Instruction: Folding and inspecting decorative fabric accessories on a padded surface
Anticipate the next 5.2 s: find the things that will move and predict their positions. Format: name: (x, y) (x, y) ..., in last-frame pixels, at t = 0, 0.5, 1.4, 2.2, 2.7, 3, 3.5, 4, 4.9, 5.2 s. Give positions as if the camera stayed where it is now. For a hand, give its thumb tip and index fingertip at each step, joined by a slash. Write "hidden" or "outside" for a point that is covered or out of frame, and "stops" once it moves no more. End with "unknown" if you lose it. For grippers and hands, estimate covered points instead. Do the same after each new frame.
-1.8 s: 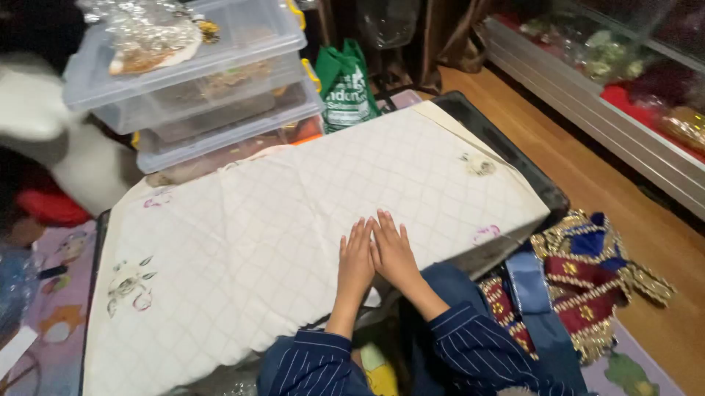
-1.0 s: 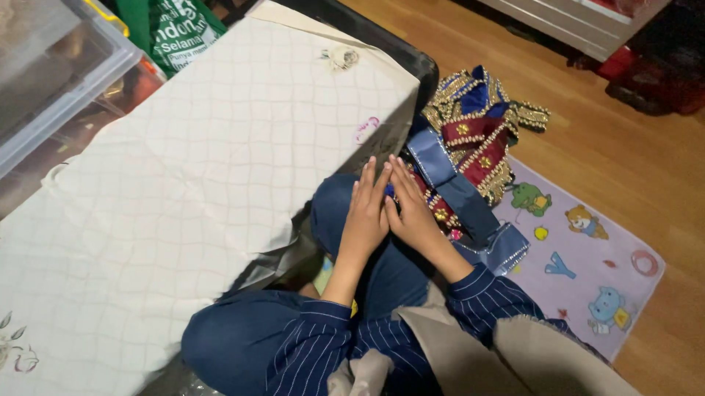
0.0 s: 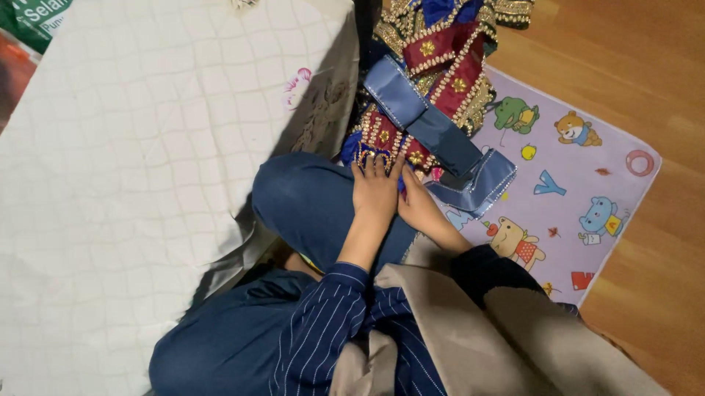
maroon beaded sash with gold flowers: (449, 88) (449, 88) (440, 118) (450, 109) (457, 118) (451, 122) (423, 151) (410, 189) (392, 260) (321, 302)
left hand: (390, 184)/(402, 155) (405, 198)/(413, 174) (404, 201)/(415, 180) (410, 195)/(403, 160) (428, 198)/(428, 151) (422, 175)/(425, 172) (397, 176)/(401, 177) (387, 188)/(382, 179) (392, 241)/(394, 226) (343, 218)/(337, 209)
right hand: (400, 195)/(400, 164) (406, 202)/(413, 177) (418, 184)/(423, 181) (432, 181)/(432, 185) (449, 170)/(443, 171) (439, 172)/(441, 174) (415, 182)/(444, 144) (408, 186)/(426, 162) (386, 140)/(404, 116) (308, 201)/(308, 194)

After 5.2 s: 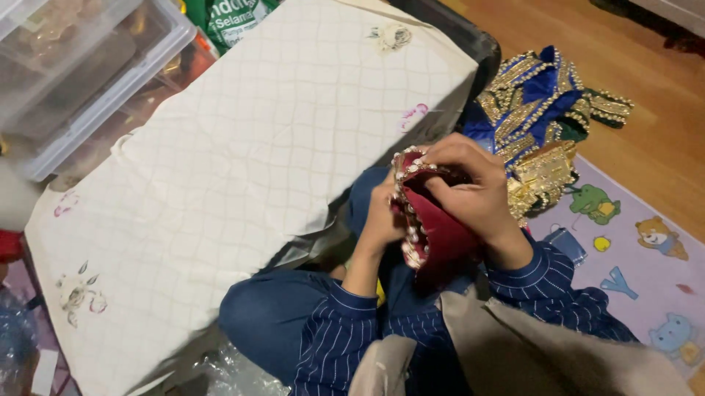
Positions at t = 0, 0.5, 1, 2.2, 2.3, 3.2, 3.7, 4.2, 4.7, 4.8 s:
maroon beaded sash with gold flowers: (435, 220) (289, 147) (253, 151) (255, 166) (251, 167) (245, 177) (231, 191) (245, 189) (220, 162) (221, 163)
left hand: (430, 210)/(428, 200) (278, 148)/(271, 143) (210, 162)/(205, 162) (263, 167)/(242, 166) (265, 166)/(258, 172) (279, 193)/(271, 181) (227, 163)/(197, 160) (214, 152)/(208, 152) (161, 85)/(152, 68) (163, 95)/(156, 84)
right hand: (420, 173)/(426, 164) (359, 192)/(364, 142) (328, 164)/(331, 166) (243, 97)/(236, 92) (242, 99)/(235, 94) (263, 125)/(265, 122) (241, 176)/(223, 148) (279, 164)/(256, 170) (271, 175)/(257, 172) (268, 170)/(258, 164)

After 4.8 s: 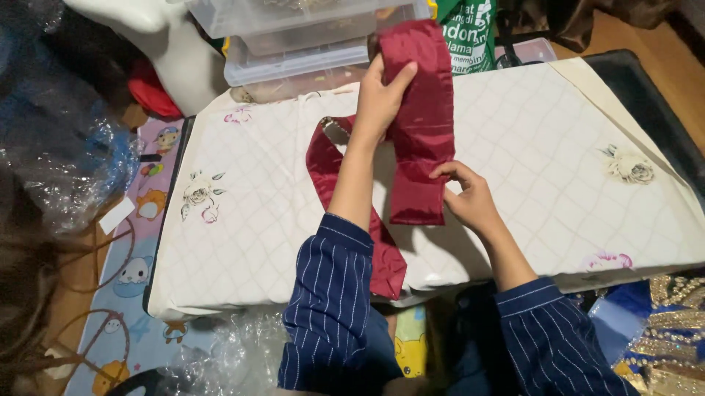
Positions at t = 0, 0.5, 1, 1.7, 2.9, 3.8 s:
maroon beaded sash with gold flowers: (405, 154) (391, 162) (397, 152) (397, 157) (400, 160) (395, 157)
left hand: (412, 69)/(410, 54) (381, 164)/(377, 162) (391, 140)/(385, 128) (414, 169)/(400, 147) (421, 170)/(409, 145) (406, 171)/(390, 148)
right hand: (437, 187)/(433, 176) (427, 178)/(435, 169) (443, 167)/(450, 179) (428, 186)/(438, 196) (448, 163)/(444, 163) (419, 180)/(430, 180)

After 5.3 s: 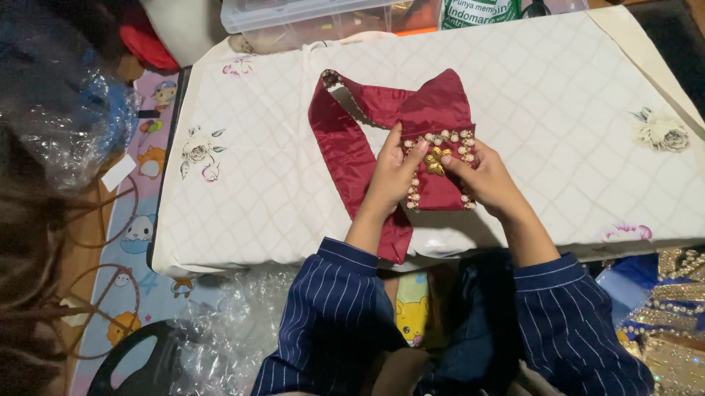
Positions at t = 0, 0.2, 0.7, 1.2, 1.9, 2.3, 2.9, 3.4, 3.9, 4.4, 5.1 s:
maroon beaded sash with gold flowers: (410, 137) (411, 138) (411, 141) (410, 142) (411, 143) (415, 145) (410, 143) (427, 143) (435, 137) (430, 136) (409, 140)
left hand: (431, 147)/(420, 115) (435, 153)/(425, 119) (429, 148)/(420, 115) (420, 144)/(407, 115) (431, 154)/(420, 123) (440, 156)/(433, 130) (416, 139)/(425, 147) (433, 152)/(437, 155) (453, 208)/(447, 150) (450, 166)/(446, 148) (421, 145)/(412, 121)
right hand: (439, 155)/(447, 152) (468, 130)/(456, 147) (459, 139)/(456, 151) (483, 138)/(483, 116) (468, 151)/(455, 141) (457, 140)/(453, 153) (457, 145)/(443, 155) (486, 130)/(470, 148) (497, 124)/(481, 143) (491, 127)/(475, 143) (444, 206)/(448, 137)

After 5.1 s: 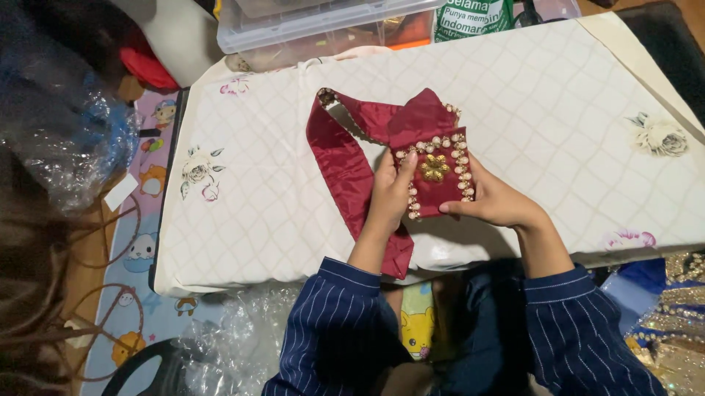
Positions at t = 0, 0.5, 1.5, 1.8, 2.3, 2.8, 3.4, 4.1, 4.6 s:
maroon beaded sash with gold flowers: (408, 152) (407, 156) (404, 157) (408, 158) (400, 153) (408, 162) (412, 165) stops
left hand: (419, 157)/(410, 133) (412, 159)/(407, 138) (411, 159)/(399, 135) (413, 159)/(410, 158) (402, 155)/(370, 131) (442, 180)/(413, 135) (431, 168)/(419, 141) (441, 184)/(431, 151) (432, 166)/(420, 139)
right hand: (445, 217)/(446, 147) (471, 152)/(480, 123) (448, 185)/(449, 170) (455, 172)/(457, 175) (451, 175)/(454, 187) (469, 161)/(466, 129) (450, 158)/(450, 157) (472, 147)/(465, 164) (467, 150)/(453, 165)

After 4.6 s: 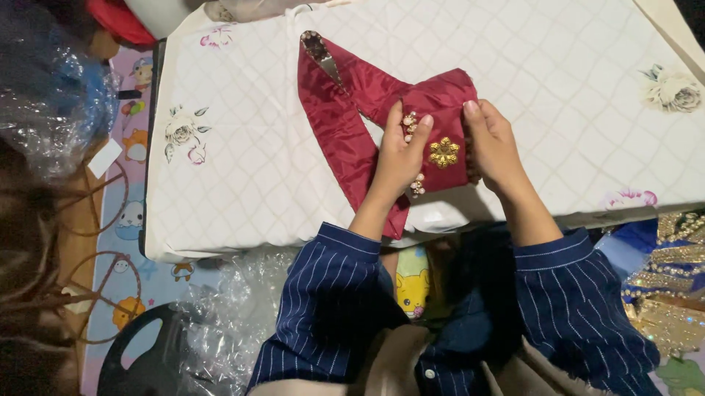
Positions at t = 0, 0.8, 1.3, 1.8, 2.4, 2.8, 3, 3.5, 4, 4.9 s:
left hand: (433, 121)/(419, 91) (448, 125)/(430, 105) (427, 120)/(436, 128) (408, 105)/(426, 99) (404, 104)/(411, 99) (412, 109)/(411, 93) (425, 124)/(402, 82) (420, 121)/(397, 78) (417, 126)/(402, 90) (434, 123)/(408, 97)
right hand: (471, 102)/(455, 120) (490, 92)/(474, 106) (498, 89)/(480, 110) (485, 94)/(470, 117) (467, 104)/(458, 124) (471, 105)/(461, 125) (468, 107)/(458, 127) (485, 100)/(465, 109) (454, 131)/(449, 114) (453, 108)/(456, 113)

